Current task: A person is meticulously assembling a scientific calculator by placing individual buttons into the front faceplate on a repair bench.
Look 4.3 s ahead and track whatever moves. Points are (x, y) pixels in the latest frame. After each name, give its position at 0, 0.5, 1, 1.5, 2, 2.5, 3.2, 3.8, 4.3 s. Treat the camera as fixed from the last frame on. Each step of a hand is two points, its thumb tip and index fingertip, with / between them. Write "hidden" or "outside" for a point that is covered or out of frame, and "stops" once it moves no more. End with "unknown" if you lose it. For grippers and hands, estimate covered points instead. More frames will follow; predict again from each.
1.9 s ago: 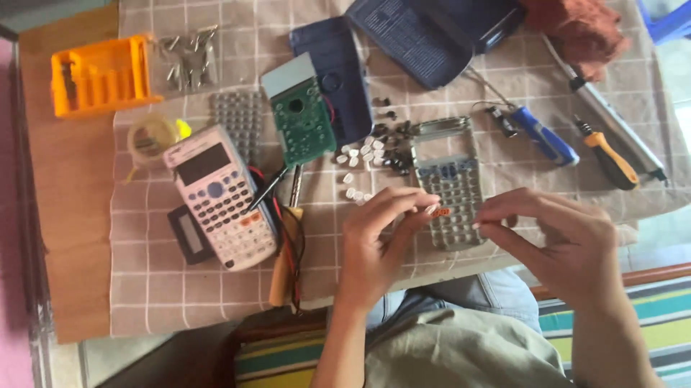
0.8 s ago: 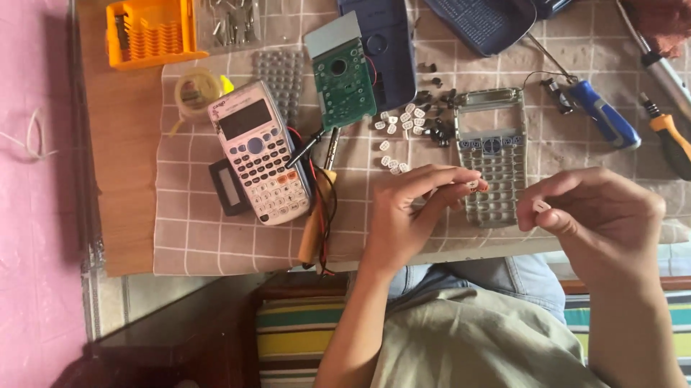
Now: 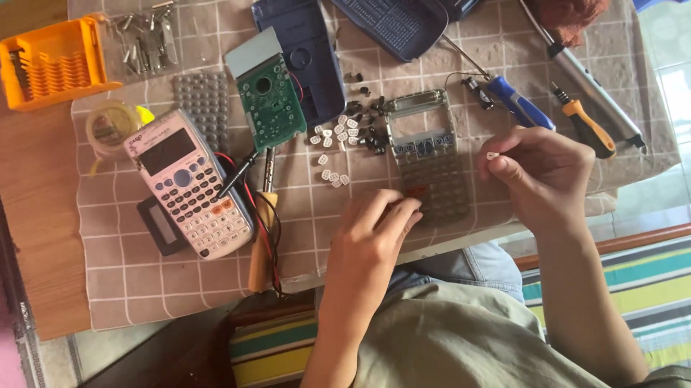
white calculator button: (492, 156) (490, 161) (481, 167) (481, 166) (501, 221) hidden hidden (409, 199) (409, 199)
white calculator button: hidden hidden hidden hidden hidden (355, 177) (356, 185) (411, 211) (452, 224)
left hand: (416, 215)/(415, 203) (416, 220)/(412, 206) (416, 208)/(412, 198) (400, 197)/(395, 187) (356, 179)/(356, 165) (353, 181)/(348, 165) (366, 193)/(348, 177) (410, 236)/(420, 216) (438, 242)/(445, 226)
right hand: (492, 163)/(493, 153) (488, 171)/(492, 160) (483, 179)/(482, 163) (476, 177)/(482, 163) (505, 240)/(495, 221) (427, 206)/(426, 195) (417, 211)/(415, 197) (439, 228)/(428, 212) (457, 236)/(459, 221)

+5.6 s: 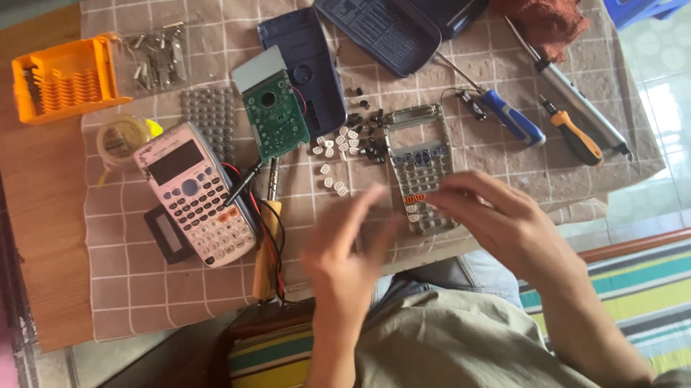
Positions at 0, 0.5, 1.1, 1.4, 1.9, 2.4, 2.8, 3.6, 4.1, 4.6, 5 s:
white calculator button: hidden hidden hidden (344, 191) (354, 200) (366, 210) (381, 210) (377, 199) (382, 197) (397, 208) (420, 229)
white calculator button: hidden hidden hidden hidden hidden (387, 185) (417, 206) (440, 223) (465, 206) (498, 178) (495, 175)
left hand: (399, 216)/(379, 190) (351, 193)/(345, 180) (344, 194)/(342, 177) (346, 194)/(342, 179) (335, 202)/(335, 183) (360, 210)/(352, 196) (379, 212)/(361, 206) (373, 202)/(359, 206) (376, 201)/(364, 202) (397, 217)/(380, 218) (425, 231)/(416, 226)
right hand: (445, 217)/(429, 200) (436, 214)/(417, 200) (439, 218)/(424, 203) (410, 220)/(400, 207) (357, 192)/(351, 180) (387, 190)/(379, 181) (427, 212)/(415, 205) (450, 225)/(437, 223) (472, 219)/(463, 204) (500, 181)/(499, 178) (504, 176)/(494, 173)

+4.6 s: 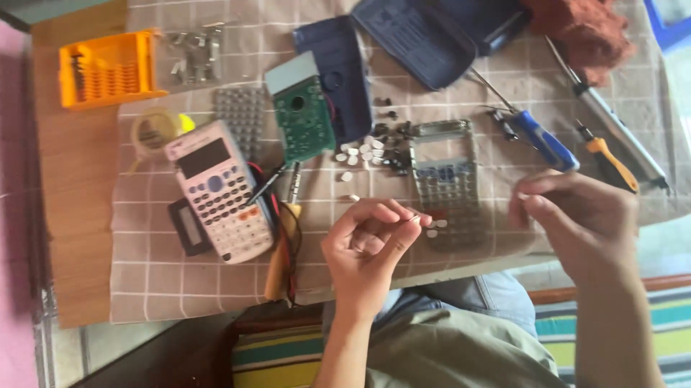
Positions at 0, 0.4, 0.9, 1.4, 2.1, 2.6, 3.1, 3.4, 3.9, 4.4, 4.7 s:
white calculator button: (416, 218) (438, 241) (415, 217) (403, 207) (399, 215) (394, 216) (427, 236) (402, 222) (413, 225) stops
left hand: (415, 227)/(397, 227) (442, 244)/(434, 238) (408, 212)/(404, 209) (409, 210)/(397, 203) (407, 220)/(397, 216) (406, 223)/(386, 205) (426, 234)/(428, 230) (408, 225)/(404, 206) (417, 230)/(419, 213) (440, 241)/(441, 226) (420, 219)/(433, 206)
right hand: (525, 200)/(523, 196) (529, 194)/(518, 191) (532, 190)/(523, 188) (528, 187)/(520, 185) (533, 187)/(524, 186) (527, 187)/(520, 185) (524, 188)/(516, 183) (524, 190)/(518, 186) (521, 187)/(515, 183) stops

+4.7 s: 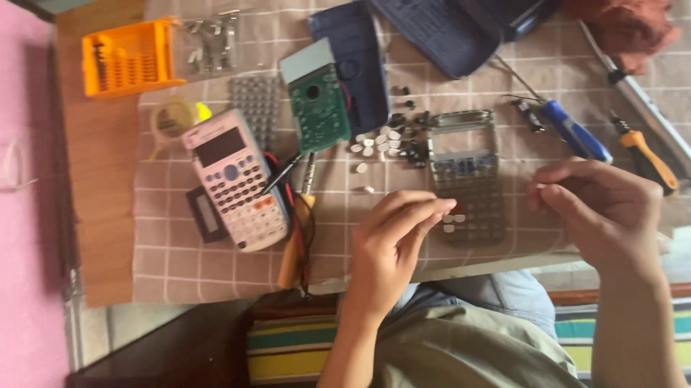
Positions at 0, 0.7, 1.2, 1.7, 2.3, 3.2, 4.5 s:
white calculator button: (431, 217) (431, 215) (433, 213) (434, 210) (430, 210) (455, 231) hidden
left hand: (437, 213)/(451, 201) (442, 218)/(432, 213) (442, 218)/(432, 213) (437, 218)/(431, 207) (425, 215)/(428, 206) (458, 239)/(465, 216) (446, 238)/(458, 228)
right hand: (543, 187)/(542, 177) (533, 209)/(545, 189) (533, 204)/(540, 185) stops

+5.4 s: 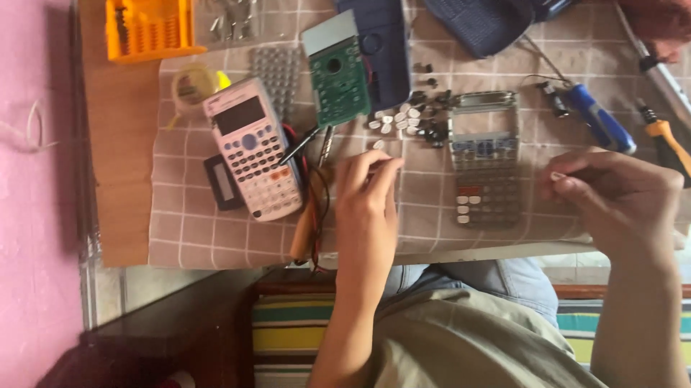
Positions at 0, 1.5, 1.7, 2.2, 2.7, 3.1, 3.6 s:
white calculator button: (557, 177) (507, 220) (500, 217) (482, 210) stops
left hand: (390, 184)/(400, 160) (443, 166)/(438, 148) (442, 167)/(439, 148) (440, 167)/(439, 149) (429, 166)/(434, 143) (426, 157)/(420, 137) (431, 156)/(423, 138)
right hand: (552, 182)/(557, 171) (507, 227)/(509, 215) (488, 218)/(495, 210) (483, 217)/(481, 204) (489, 220)/(484, 208) (491, 220)/(485, 208) (489, 224)/(478, 211)

